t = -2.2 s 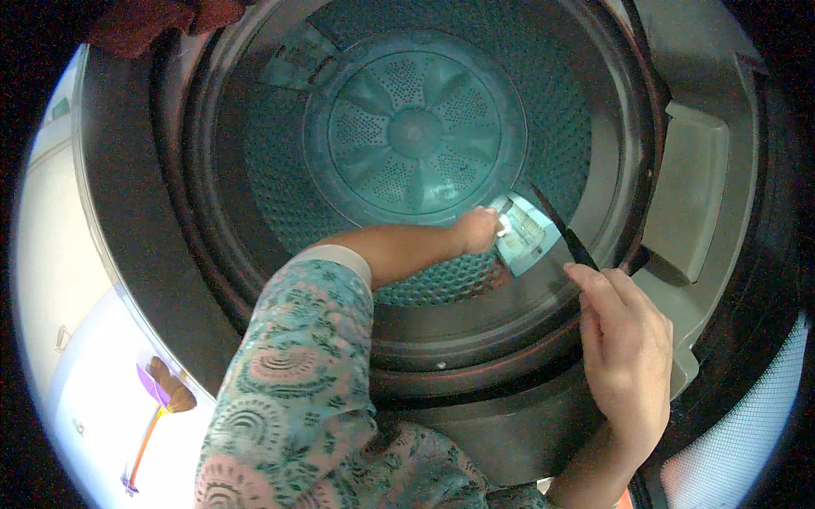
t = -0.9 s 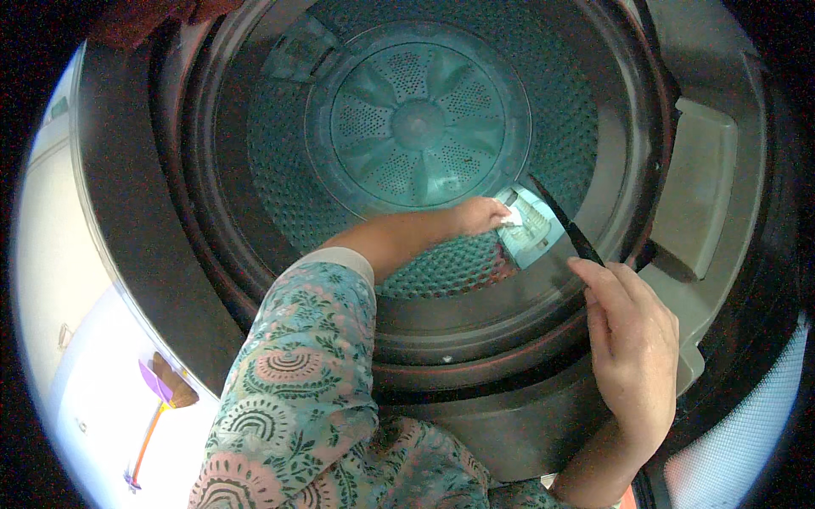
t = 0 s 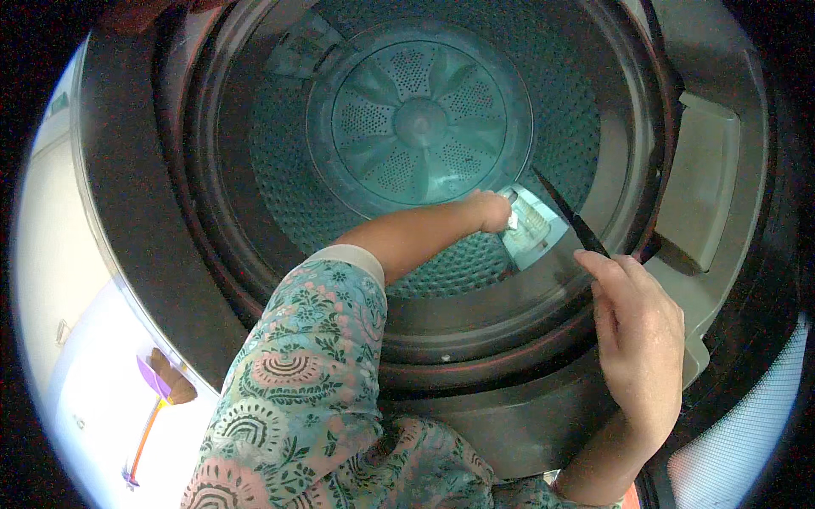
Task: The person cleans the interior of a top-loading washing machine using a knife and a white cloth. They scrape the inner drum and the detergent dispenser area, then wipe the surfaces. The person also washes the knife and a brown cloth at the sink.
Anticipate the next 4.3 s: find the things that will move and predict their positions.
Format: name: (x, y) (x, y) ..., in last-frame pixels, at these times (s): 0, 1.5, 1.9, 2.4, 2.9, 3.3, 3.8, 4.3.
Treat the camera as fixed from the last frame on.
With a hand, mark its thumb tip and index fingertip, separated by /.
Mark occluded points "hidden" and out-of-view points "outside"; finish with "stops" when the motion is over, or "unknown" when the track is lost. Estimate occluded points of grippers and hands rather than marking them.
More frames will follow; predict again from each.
small white cloth: (512, 219) (520, 215) (485, 200) (519, 216) (523, 210) (523, 211) (516, 214) (508, 221)
left hand: (499, 223)/(498, 221) (499, 229)/(502, 221) (484, 205)/(487, 203) (511, 228)/(512, 221) (521, 220)/(518, 222) (522, 222)/(525, 220) (504, 231)/(505, 228) (498, 235)/(499, 233)

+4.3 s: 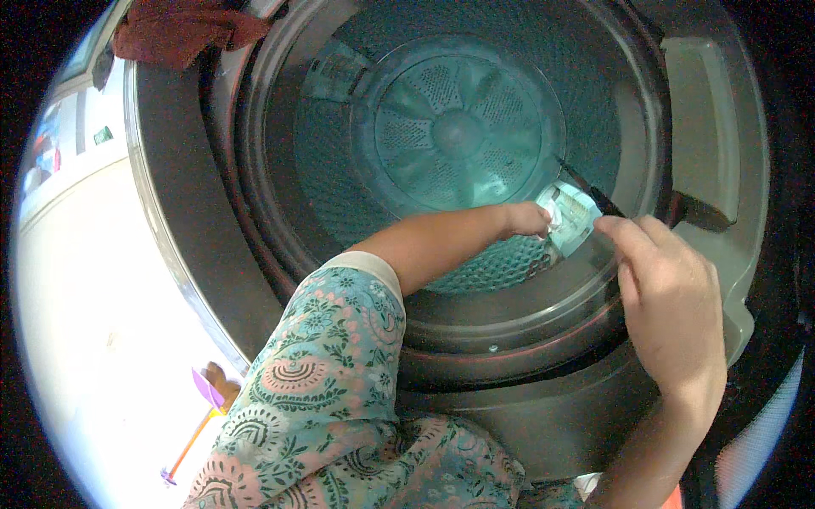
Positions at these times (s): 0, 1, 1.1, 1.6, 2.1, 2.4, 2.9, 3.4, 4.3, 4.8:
small white cloth: (551, 219) (556, 216) (555, 216) (552, 219) (527, 205) (557, 216) (560, 217) (538, 210) (554, 198) (542, 191)
left hand: (543, 233)/(544, 232) (549, 229)/(554, 226) (544, 234)/(551, 229) (544, 228)/(545, 228) (537, 207)/(533, 215) (559, 221)/(558, 219) (557, 233)/(555, 228) (537, 216)/(545, 217) (537, 210)/(548, 207) (537, 198)/(536, 196)
right hand: (634, 253)/(617, 229) (633, 258)/(618, 230) (633, 257)/(618, 228) (642, 255)/(624, 223) (632, 254)/(616, 225) (633, 253)/(619, 224) (635, 253)/(619, 220) (634, 255)/(620, 222) (633, 281)/(613, 245) (634, 276)/(617, 236)

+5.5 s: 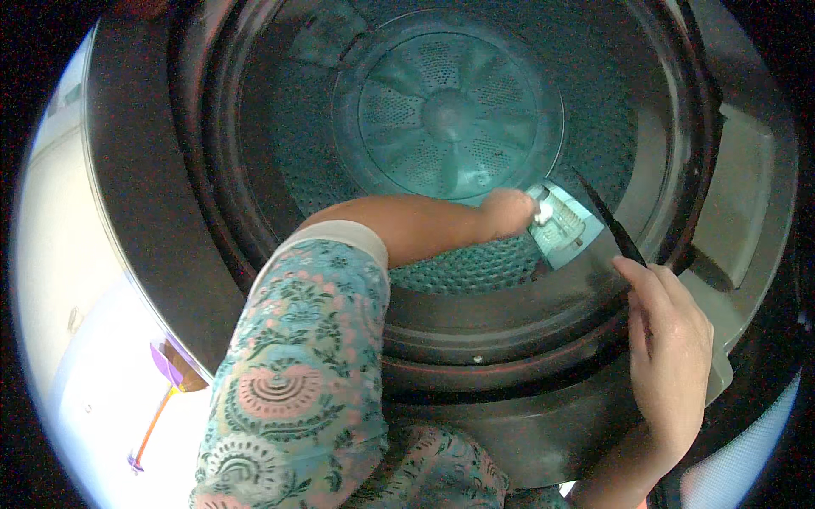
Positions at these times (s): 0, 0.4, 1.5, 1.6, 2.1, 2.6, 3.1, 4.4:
black knife: (615, 228) (621, 224) (619, 236) (617, 239) (626, 231) (628, 226) (621, 212) (95, 363)
small white cloth: (541, 210) (589, 207) (500, 164) (499, 167) (485, 179) (467, 217) (396, 356) (105, 380)
left hand: (528, 219)/(531, 216) (573, 220)/(579, 215) (488, 173)/(497, 162) (484, 174)/(492, 164) (481, 184)/(478, 172) (447, 176)/(451, 167) (379, 361)/(429, 323) (96, 382)/(102, 361)
right hand: (641, 309)/(630, 267) (648, 309)/(635, 265) (643, 325)/(631, 277) (640, 332)/(626, 281) (646, 312)/(638, 272) (647, 281)/(635, 249) (647, 258)/(631, 228) (129, 408)/(118, 375)

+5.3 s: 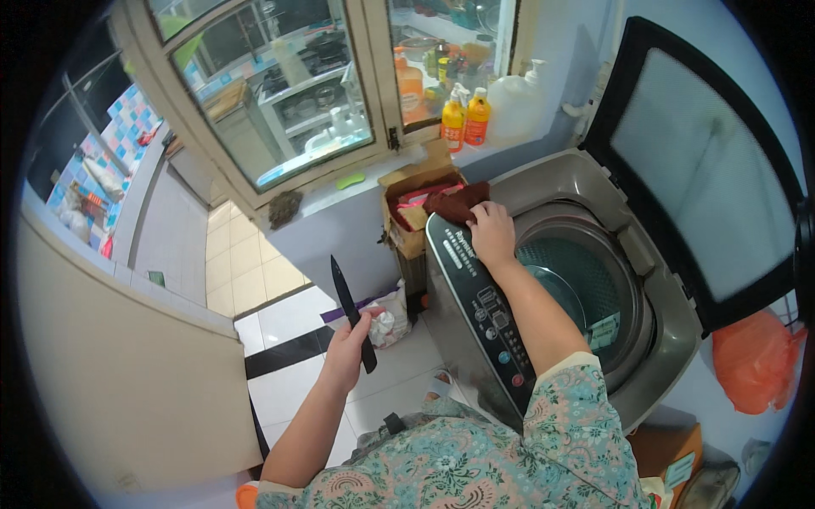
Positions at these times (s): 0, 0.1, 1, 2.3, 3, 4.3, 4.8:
black knife: (350, 309) (368, 281) (502, 191) (485, 186) stops
small white cloth: (378, 321) (392, 290) (507, 210) (498, 210) stops
brown cloth: (458, 202) (461, 204) (494, 257) (488, 278) (556, 217) (530, 235) (489, 310)
left hand: (366, 313)/(381, 313) (382, 282)/(395, 285) (505, 209)/(508, 210) (494, 205)/(497, 211) stops
right hand: (468, 224)/(475, 207) (478, 213)/(484, 205) (498, 268)/(499, 252) (494, 291)/(488, 276) (557, 211)/(568, 206) (516, 244)/(516, 229) (509, 338)/(495, 333)

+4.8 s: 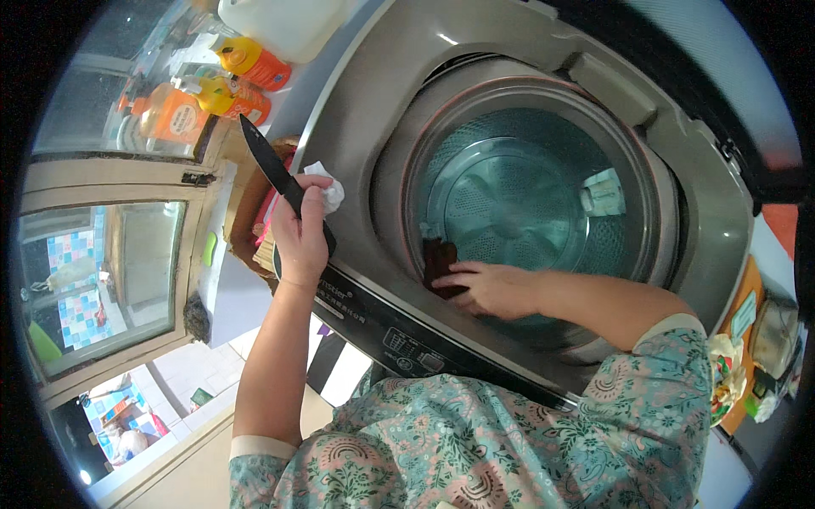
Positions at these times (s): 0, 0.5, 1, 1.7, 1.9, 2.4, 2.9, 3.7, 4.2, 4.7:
black knife: (283, 181) (323, 161) (511, 186) (523, 174) (516, 150) (497, 126) (461, 87) (398, 56) (399, 54) (216, 285)
small white cloth: (325, 188) (349, 188) (420, 196) (509, 212) (514, 188) (509, 164) (486, 117) (439, 76) (438, 76) (250, 299)
brown cloth: (439, 265) (552, 307) (604, 279) (624, 172) (619, 169) (560, 111) (526, 178) (506, 10) (521, 24) (409, 151)
left hand: (312, 188)/(326, 184) (343, 182)/(347, 180) (510, 200)/(497, 192) (524, 192)/(517, 204) (525, 166)/(525, 186) (512, 140)/(519, 158) (480, 92)/(489, 106) (424, 59)/(433, 70) (424, 58)/(435, 69) (226, 296)/(247, 260)
right hand: (475, 312)/(456, 313) (565, 344)/(550, 338) (624, 311)/(631, 298) (629, 205)/(640, 203) (621, 181)/(633, 181) (574, 128)/(579, 118) (556, 145)/(565, 120) outside (496, 55)/(471, 26) (466, 45)/(428, 3)

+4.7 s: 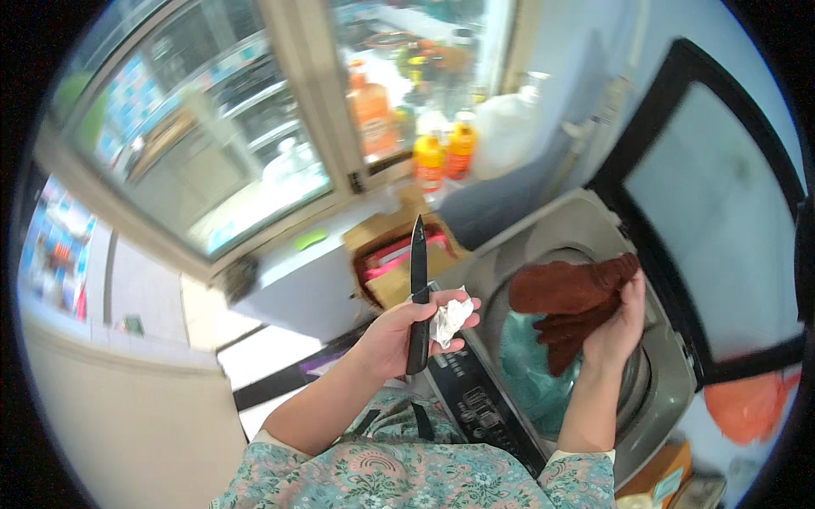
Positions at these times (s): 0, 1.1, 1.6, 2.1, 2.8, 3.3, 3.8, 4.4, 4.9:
black knife: (419, 291) (155, 361) (150, 307) (151, 247) (192, 169) (250, 129) (297, 97) (339, 118) (328, 127)
small white cloth: (450, 319) (165, 358) (226, 270) hidden hidden hidden hidden hidden hidden
brown cloth: (570, 299) (190, 383) (229, 300) (257, 271) (237, 203) (252, 212) stops
faucet handle: hidden hidden (304, 156) (304, 156) (304, 156) (304, 156) (307, 170) (287, 138) (287, 138)
left hand: (431, 306)/(463, 295) (157, 358)/(165, 355) (153, 306)/(160, 305) (154, 247)/(160, 248) (193, 172)/(200, 172) (245, 130)/(253, 133) (294, 97)/(295, 103) (336, 117)/(337, 124) (360, 123)/(362, 134)
right hand: (631, 282)/(625, 255) (166, 359)/(171, 357) (226, 274)/(227, 275) (261, 249)/(265, 252) (228, 191)/(240, 188) (279, 152)/(284, 151) (301, 174)/(309, 184) (298, 140)/(302, 145) (320, 126)/(320, 128)

